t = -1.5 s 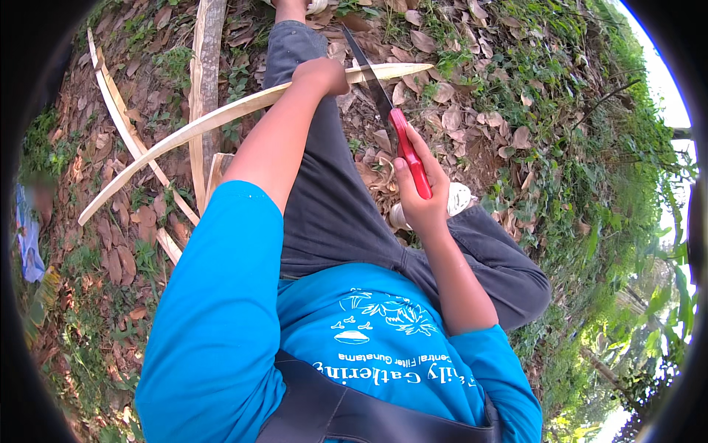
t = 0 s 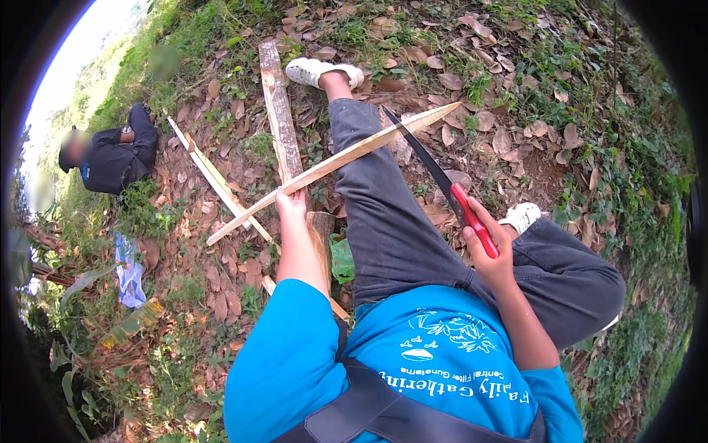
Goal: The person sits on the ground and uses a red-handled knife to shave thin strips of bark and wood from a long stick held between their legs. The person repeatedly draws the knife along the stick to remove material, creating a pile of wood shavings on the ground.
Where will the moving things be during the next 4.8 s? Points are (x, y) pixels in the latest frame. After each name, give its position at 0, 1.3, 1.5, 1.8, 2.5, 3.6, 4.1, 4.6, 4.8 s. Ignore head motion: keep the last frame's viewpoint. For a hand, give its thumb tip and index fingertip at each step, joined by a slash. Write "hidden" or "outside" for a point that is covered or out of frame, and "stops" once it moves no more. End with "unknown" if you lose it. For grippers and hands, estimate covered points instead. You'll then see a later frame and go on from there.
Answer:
long curved pointed wooden stick: (321, 171) (278, 175) (292, 180) (309, 170) (331, 163) (324, 152) (325, 149) (327, 144) (328, 144)
red-handled saw knife: (455, 190) (469, 203) (466, 192) (463, 186) (468, 178) (437, 132) (421, 112) (404, 100) (417, 114)
left hand: (277, 185)/(289, 185) (275, 151)/(285, 164) (272, 166)/(280, 175) (273, 166)/(286, 166) (405, 140)/(391, 113) (394, 118)/(385, 109) (392, 112)/(381, 105) (379, 111)/(370, 106) (376, 108)/(370, 105)
right hand: (465, 231)/(469, 201) (480, 217)/(483, 198) (469, 223)/(478, 198) (463, 225)/(473, 194) (474, 222)/(484, 191) (447, 171)/(455, 143) (436, 145)/(440, 120) (418, 131)/(420, 104) (432, 150)/(433, 121)

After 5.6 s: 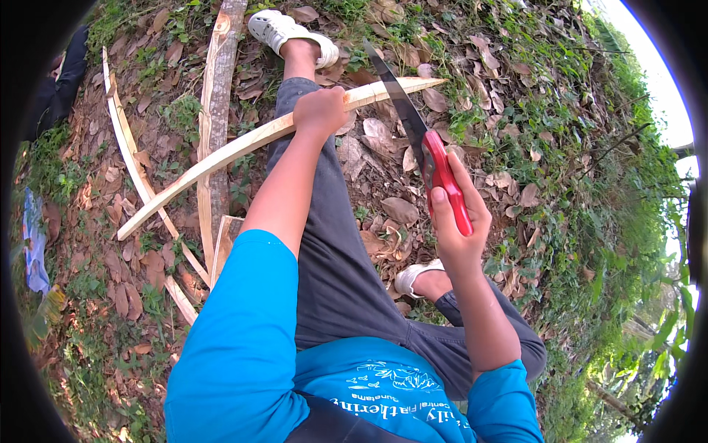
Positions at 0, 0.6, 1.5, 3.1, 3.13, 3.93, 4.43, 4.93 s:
long curved pointed wooden stick: (263, 135) (257, 133) (262, 125) (263, 158) (262, 160) (269, 162) stops
red-handled saw knife: (427, 137) (392, 115) (424, 182) (388, 114) (383, 112) (417, 180) (422, 196) (373, 98)
left hand: (342, 108)/(337, 100) (366, 119)/(341, 108) (367, 96)/(332, 106) (345, 133)/(335, 123) (343, 133)/(335, 123) (341, 137)/(335, 127) (341, 131)/(336, 122) (344, 137)/(338, 127)
right hand: (433, 189)/(449, 155) (394, 153)/(406, 125) (425, 235)/(440, 198) (395, 157)/(404, 128) (392, 153)/(400, 125) (426, 234)/(433, 199) (428, 250)/(438, 217) (377, 138)/(385, 106)

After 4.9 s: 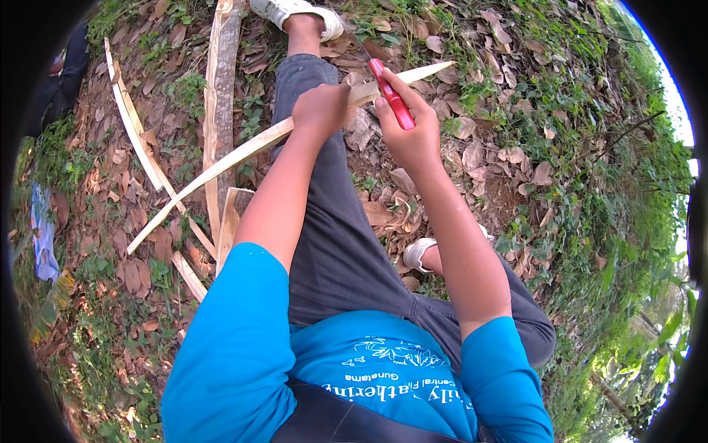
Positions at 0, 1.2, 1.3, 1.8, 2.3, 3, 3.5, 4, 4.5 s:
long curved pointed wooden stick: (272, 135) (277, 133) (271, 134) (262, 140) (273, 140) (279, 139) (270, 134) (261, 154) (276, 140)
red-handled saw knife: (374, 64) (446, 202) (434, 180) (411, 153) (380, 71) (416, 119) (428, 171) (409, 115) (423, 172)
left hand: (348, 107)/(342, 97) (348, 105)/(342, 95) (349, 106)/(343, 96) (341, 100)/(333, 91) (347, 112)/(341, 103) (357, 121)/(354, 109) (349, 113)/(344, 100) (338, 106)/(329, 94) (347, 129)/(343, 118)
right hand: (380, 104)/(386, 72) (449, 256)/(464, 222) (437, 235)/(449, 198) (418, 209)/(427, 174) (388, 108)/(394, 77) (421, 167)/(431, 132) (430, 224)/(443, 191) (425, 168)/(431, 130) (425, 232)/(441, 191)

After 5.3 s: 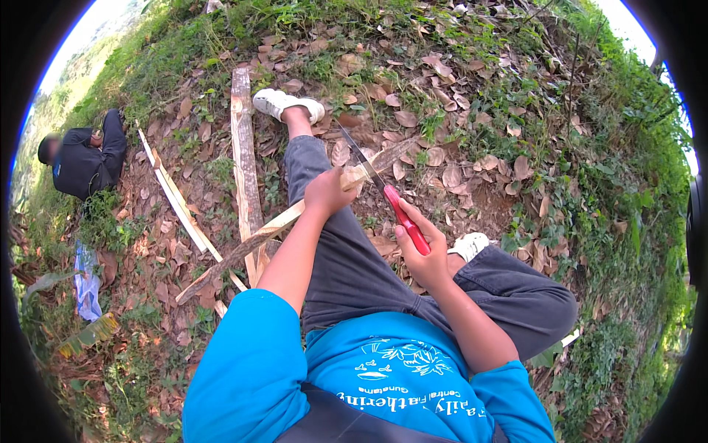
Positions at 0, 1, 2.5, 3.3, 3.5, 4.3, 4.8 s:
red-handled saw knife: (388, 190) (400, 230) (412, 219) (410, 223) (368, 172) (393, 186) (371, 180)
left hand: (354, 190)/(341, 173) (352, 175)/(339, 174) (355, 178)/(345, 178) (354, 178)/(342, 176) (358, 180)/(348, 179) (367, 184)/(357, 184) (362, 180)/(350, 175)
right hand: (397, 228)/(402, 200) (417, 278)/(417, 246) (431, 264)/(429, 232) (428, 267)/(427, 235) (383, 208)/(380, 177) (407, 232)/(411, 197) (383, 224)/(381, 193)

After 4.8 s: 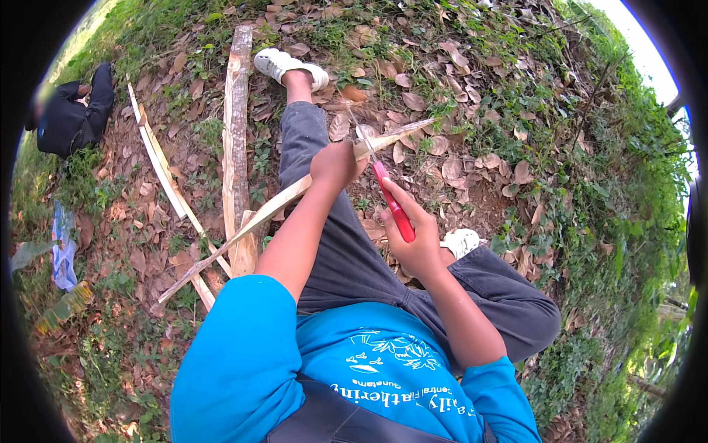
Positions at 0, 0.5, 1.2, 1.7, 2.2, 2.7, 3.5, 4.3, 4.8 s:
long curved pointed wooden stick: (288, 195) (289, 202) (284, 200) (282, 197) (314, 174) (315, 185) (287, 189) (279, 214) (280, 204)
red-handled saw knife: (377, 166) (406, 192) (403, 196) (395, 176) (391, 162) (401, 191) (409, 205) (394, 173) (403, 174)
left hand: (362, 160)/(349, 153) (363, 163)/(352, 157) (357, 162)/(349, 158) (357, 160)/(349, 154) (344, 153)/(329, 153) (357, 161)/(346, 157) (365, 175)/(352, 165) (352, 155)/(337, 151) (357, 160)/(345, 156)
right hand: (384, 215)/(387, 181) (417, 244)/(420, 210) (412, 243)/(417, 211) (403, 220)/(407, 190) (405, 207)/(404, 179) (412, 242)/(414, 210) (414, 258)/(421, 225) (409, 218)/(411, 184) (417, 221)/(423, 188)

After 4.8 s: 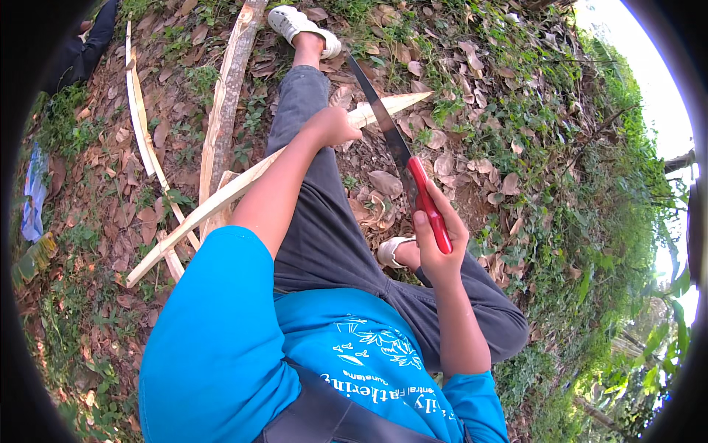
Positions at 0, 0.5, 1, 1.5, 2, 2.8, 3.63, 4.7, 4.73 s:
red-handled saw knife: (412, 162) (381, 117) (387, 122) (392, 155) (404, 159) (406, 189) (387, 144) (410, 204) (411, 203)
right hand: (416, 213)/(429, 180) (390, 153)/(393, 125) (392, 161)/(399, 134) (395, 199)/(403, 171) (411, 201)/(419, 169) (406, 241)/(420, 209) (389, 193)/(395, 165) (410, 250)/(418, 225) (410, 250)/(418, 224)

